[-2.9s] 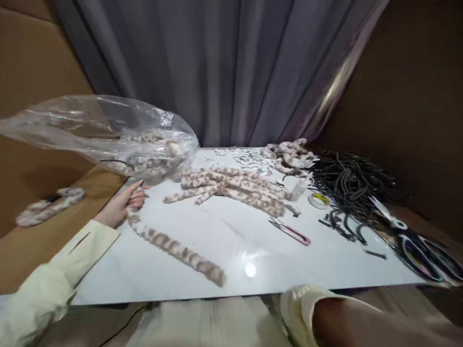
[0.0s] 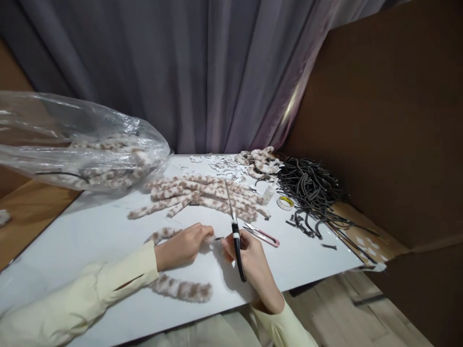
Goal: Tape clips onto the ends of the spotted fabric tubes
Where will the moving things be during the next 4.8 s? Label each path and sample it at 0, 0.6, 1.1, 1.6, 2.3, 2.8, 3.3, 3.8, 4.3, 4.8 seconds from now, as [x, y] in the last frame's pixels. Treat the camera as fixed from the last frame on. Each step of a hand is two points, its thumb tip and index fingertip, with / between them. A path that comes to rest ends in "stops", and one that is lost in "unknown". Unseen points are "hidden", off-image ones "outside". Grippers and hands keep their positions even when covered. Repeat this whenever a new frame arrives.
large black-and-white scissors: [237, 237] [243, 235] [246, 234] [253, 259] [222, 261] stops
spotted furry fabric tube: [156, 282] [157, 283] [157, 284] [146, 289] stops
left hand: [199, 239]/[212, 239] [211, 245]/[219, 244] [211, 242]/[218, 242] [205, 209]/[206, 219] [210, 217]/[209, 228] [210, 218]/[206, 228] [210, 220]/[205, 230] stops
right hand: [220, 240]/[231, 245] [225, 240]/[230, 238] [228, 241]/[231, 236] [250, 266]/[247, 278] [221, 270]/[221, 283] [221, 274]/[212, 282] [225, 271]/[208, 281] [226, 270]/[206, 282] [226, 265]/[210, 282] [227, 267]/[211, 284]

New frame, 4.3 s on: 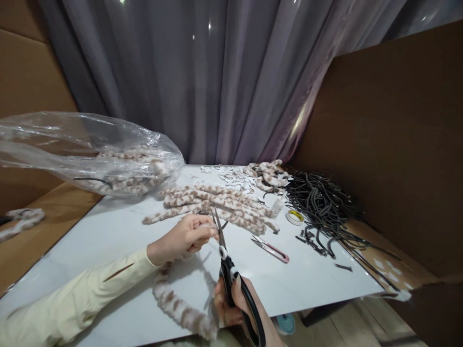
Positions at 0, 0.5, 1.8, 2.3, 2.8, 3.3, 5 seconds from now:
large black-and-white scissors: [229, 268] [229, 269] hidden [375, 260] stops
spotted furry fabric tube: [161, 291] [162, 291] [151, 252] [143, 251] [150, 262] [186, 242] [192, 238]
left hand: [221, 229]/[214, 238] [220, 230]/[215, 238] [137, 161]/[152, 156] [192, 177]/[207, 192] [217, 226]/[222, 234] [184, 249]/[173, 252] [139, 219]/[152, 217]

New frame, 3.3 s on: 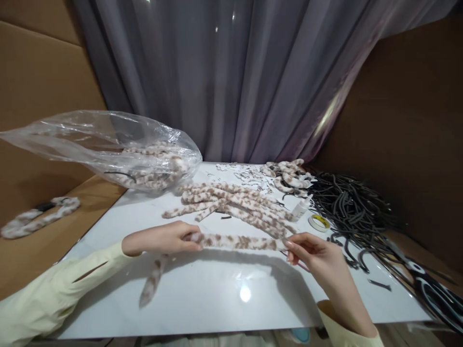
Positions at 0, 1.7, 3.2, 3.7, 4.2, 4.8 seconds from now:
spotted furry fabric tube: hidden [221, 205] [241, 204] [189, 220] [189, 220] [205, 230]
left hand: [205, 248]/[193, 249] [160, 214]/[171, 212] [189, 199]/[187, 202] [135, 217]/[132, 224] unknown
right hand: [283, 240]/[286, 247] [276, 217]/[274, 219] [302, 207]/[292, 202] [242, 225]/[240, 226] [246, 226]/[251, 234] [260, 240]/[267, 242]

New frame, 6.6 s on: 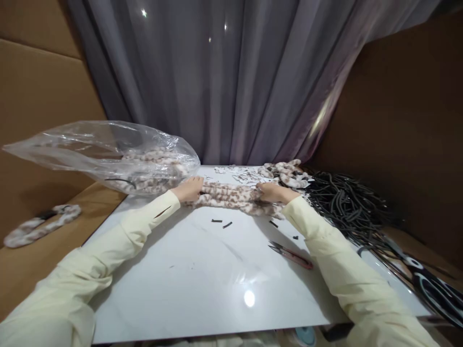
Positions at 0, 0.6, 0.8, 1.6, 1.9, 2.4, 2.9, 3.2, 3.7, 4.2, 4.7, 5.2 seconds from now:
bunch of spotted furry fabric tubes: [230, 198] [240, 200] [241, 201] [236, 202] [233, 203] [234, 205] [237, 206] [236, 206] [238, 211] [230, 209] stops
spotted furry fabric tube: hidden hidden hidden hidden hidden hidden hidden hidden [235, 200] [239, 190] [255, 189] [239, 221]
left hand: [198, 191]/[203, 184] [219, 203]/[229, 184] [233, 203]/[240, 194] [237, 221]/[240, 218] [234, 223]/[240, 220] [231, 224]/[238, 223] [231, 214]/[233, 208] [225, 209]/[225, 204] [226, 207]/[226, 200] [223, 194]/[221, 199] [208, 188]/[201, 194] [178, 209]/[170, 217]
right hand: [256, 196]/[256, 191] [269, 204]/[267, 201] [266, 195]/[265, 192] [260, 197]/[259, 193] [250, 198]/[249, 194] [281, 209]/[269, 206] [256, 204]/[257, 198] [255, 203]/[249, 201] [266, 205]/[262, 205] [282, 181]/[278, 181] [337, 186]/[332, 186] [312, 230]/[308, 230]

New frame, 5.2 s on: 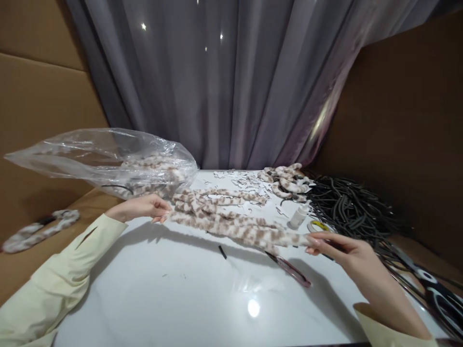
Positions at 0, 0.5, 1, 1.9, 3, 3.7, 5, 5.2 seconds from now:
spotted furry fabric tube: [233, 229] [191, 252] [182, 254] [185, 252] [179, 251] [176, 254] [169, 252] [169, 251]
left hand: [171, 215]/[163, 224] [147, 213]/[137, 220] [191, 250]/[196, 247] [236, 282]/[243, 275] [219, 304]/[216, 321] [222, 307]/[198, 316] [213, 296]/[207, 321] [213, 296]/[207, 319]
right hand: [308, 239]/[306, 240] [249, 281]/[244, 281] [236, 280]/[241, 276] [245, 286]/[245, 291] [235, 306]/[232, 318] [236, 301]/[228, 305] [228, 298]/[219, 301] [232, 300]/[221, 302]

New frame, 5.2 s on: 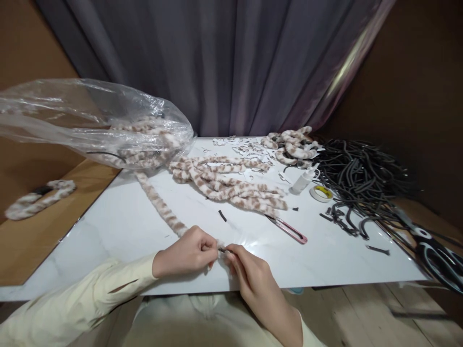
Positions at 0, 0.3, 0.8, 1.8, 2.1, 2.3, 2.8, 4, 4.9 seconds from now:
spotted furry fabric tube: [168, 215] [168, 215] [167, 216] [182, 244] [198, 243] [196, 251] [193, 250] [202, 253] [191, 277]
left hand: [215, 253]/[209, 271] [216, 255]/[208, 271] [215, 257]/[208, 271] [156, 178]/[146, 189] [168, 181]/[166, 180] [179, 190]/[184, 180] [194, 224]/[204, 219] [205, 232]/[210, 218] [209, 226]/[202, 241]
right hand: [232, 255]/[222, 257] [231, 259]/[220, 256] [232, 255]/[219, 260] [237, 278]/[227, 284] [270, 248]/[258, 245] [269, 240]/[259, 227] [212, 229]/[203, 229] [221, 223]/[212, 230] [218, 217]/[231, 213]

